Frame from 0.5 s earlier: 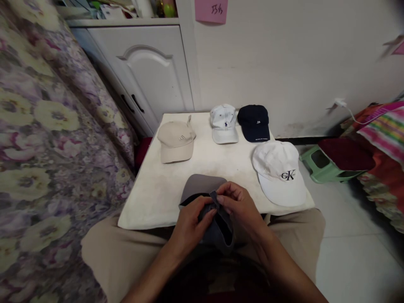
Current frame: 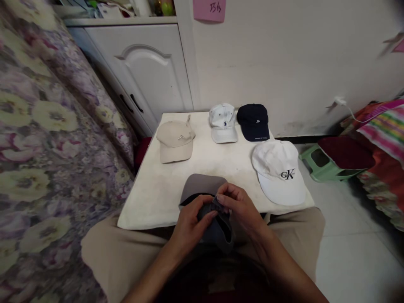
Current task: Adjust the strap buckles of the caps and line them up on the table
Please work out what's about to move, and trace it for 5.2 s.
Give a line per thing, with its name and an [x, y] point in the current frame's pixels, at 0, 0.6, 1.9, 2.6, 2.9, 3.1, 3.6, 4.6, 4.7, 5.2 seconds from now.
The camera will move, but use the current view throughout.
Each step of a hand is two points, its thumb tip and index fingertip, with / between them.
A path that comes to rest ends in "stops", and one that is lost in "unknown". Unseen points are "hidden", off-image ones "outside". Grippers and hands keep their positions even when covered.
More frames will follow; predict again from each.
gray baseball cap: [209, 211] [210, 211] [210, 215] [210, 216] [211, 216] [211, 216] [212, 217] [215, 218] stops
left hand: [216, 210]/[217, 204] [212, 207]/[218, 206] [216, 220]/[215, 214] [216, 213]/[212, 210] [217, 211]/[213, 210] [218, 209]/[214, 209] [220, 211]/[215, 209] [227, 207]/[223, 211] [227, 207]/[224, 211] [228, 208]/[226, 212]
right hand: [217, 197]/[220, 199] [218, 194]/[220, 198] [216, 201]/[218, 203] [219, 208]/[219, 206] [221, 206]/[220, 206] [220, 206]/[218, 204] [225, 206]/[222, 204] [232, 208]/[229, 209] [233, 208]/[230, 210] [234, 210]/[232, 212]

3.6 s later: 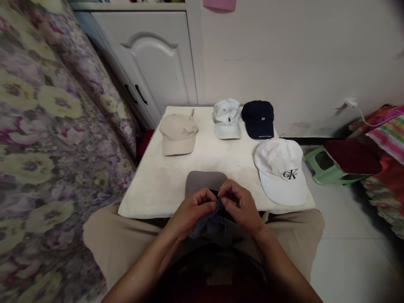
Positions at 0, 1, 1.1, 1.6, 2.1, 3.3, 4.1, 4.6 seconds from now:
left hand: [219, 205]/[214, 203] [226, 202]/[222, 205] [226, 202]/[223, 206] [227, 203]/[225, 207] [227, 203]/[224, 207] [222, 199]/[218, 201] [222, 197]/[219, 202] [223, 194]/[218, 201]
right hand: [224, 201]/[221, 199] [231, 204]/[228, 204] [232, 204]/[229, 205] [233, 205]/[231, 207] [233, 205]/[232, 206] [224, 202]/[224, 201] [226, 204]/[223, 201] [225, 207]/[224, 200]

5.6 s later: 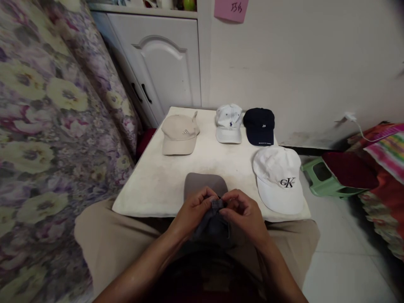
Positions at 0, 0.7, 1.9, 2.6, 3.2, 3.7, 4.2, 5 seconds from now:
left hand: [218, 197]/[216, 203] [218, 195]/[216, 197] [217, 204]/[214, 209] [211, 208]/[207, 211] [218, 205]/[206, 220] [217, 210]/[206, 221] [217, 214]/[212, 223] [218, 217]/[211, 224]
right hand: [221, 211]/[223, 203] [217, 214]/[219, 200] [214, 215]/[216, 205] [217, 211]/[217, 206] [219, 219]/[218, 211] [217, 224]/[219, 218] [221, 218]/[223, 214] [221, 208]/[224, 215]

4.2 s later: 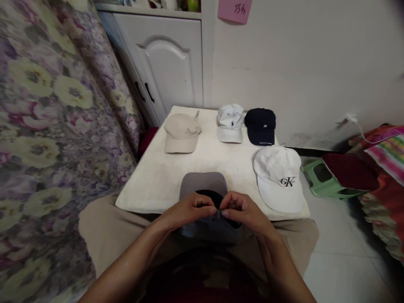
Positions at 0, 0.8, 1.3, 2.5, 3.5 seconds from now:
left hand: [218, 210]/[213, 219] [219, 213]/[212, 220] [218, 213]/[216, 217] [220, 213]/[214, 217] [201, 201]/[198, 213]
right hand: [222, 213]/[224, 210] [222, 205]/[225, 211] [221, 202]/[224, 212] [217, 202]/[227, 216] [223, 220]/[230, 218]

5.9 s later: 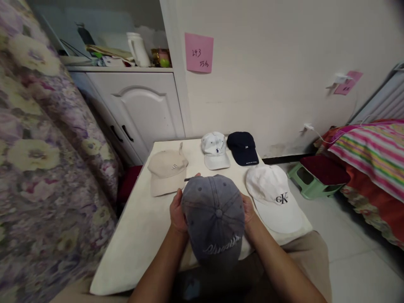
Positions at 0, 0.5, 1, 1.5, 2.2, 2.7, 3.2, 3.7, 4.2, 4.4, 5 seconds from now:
gray baseball cap: [214, 221] [212, 222] [213, 220] [214, 223] [218, 225] [218, 227] [221, 238] [227, 232] [227, 197] stops
left hand: [182, 187]/[197, 174] [183, 193]/[191, 192] [184, 189]/[200, 183] [190, 204]/[197, 197] [194, 208]/[198, 201] [194, 213]/[199, 209] [199, 222]/[204, 220] [198, 198]/[204, 198] [206, 170]/[208, 170] unknown
right hand: [233, 195]/[230, 192] [228, 192]/[225, 190] [227, 191]/[224, 189] [232, 198]/[229, 193] [235, 207]/[232, 199] [252, 230]/[250, 223] [251, 273]/[249, 270] [259, 263]/[251, 246] [246, 218]/[246, 209] [248, 219]/[252, 209] [252, 225]/[254, 216]

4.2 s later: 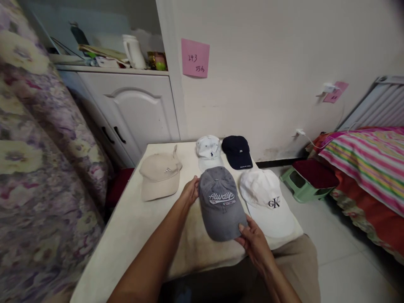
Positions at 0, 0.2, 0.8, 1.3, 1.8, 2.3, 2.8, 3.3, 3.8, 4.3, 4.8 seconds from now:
gray baseball cap: [221, 202] [222, 204] [224, 206] [223, 208] [220, 209] [217, 213] stops
beige baseball cap: [161, 175] [161, 175] [161, 175] [161, 175] [161, 175] [161, 175] [161, 175] [160, 178] [165, 220] [174, 256] [167, 284]
right hand: [239, 224]/[240, 214] [241, 225]/[246, 215] [245, 231]/[248, 221] [247, 234]/[248, 222] [238, 202]/[239, 206] [188, 270]/[194, 275] [187, 269]/[193, 273] [187, 268]/[193, 271] [194, 241]/[192, 236] [201, 238]/[195, 237] [204, 266]/[195, 263]

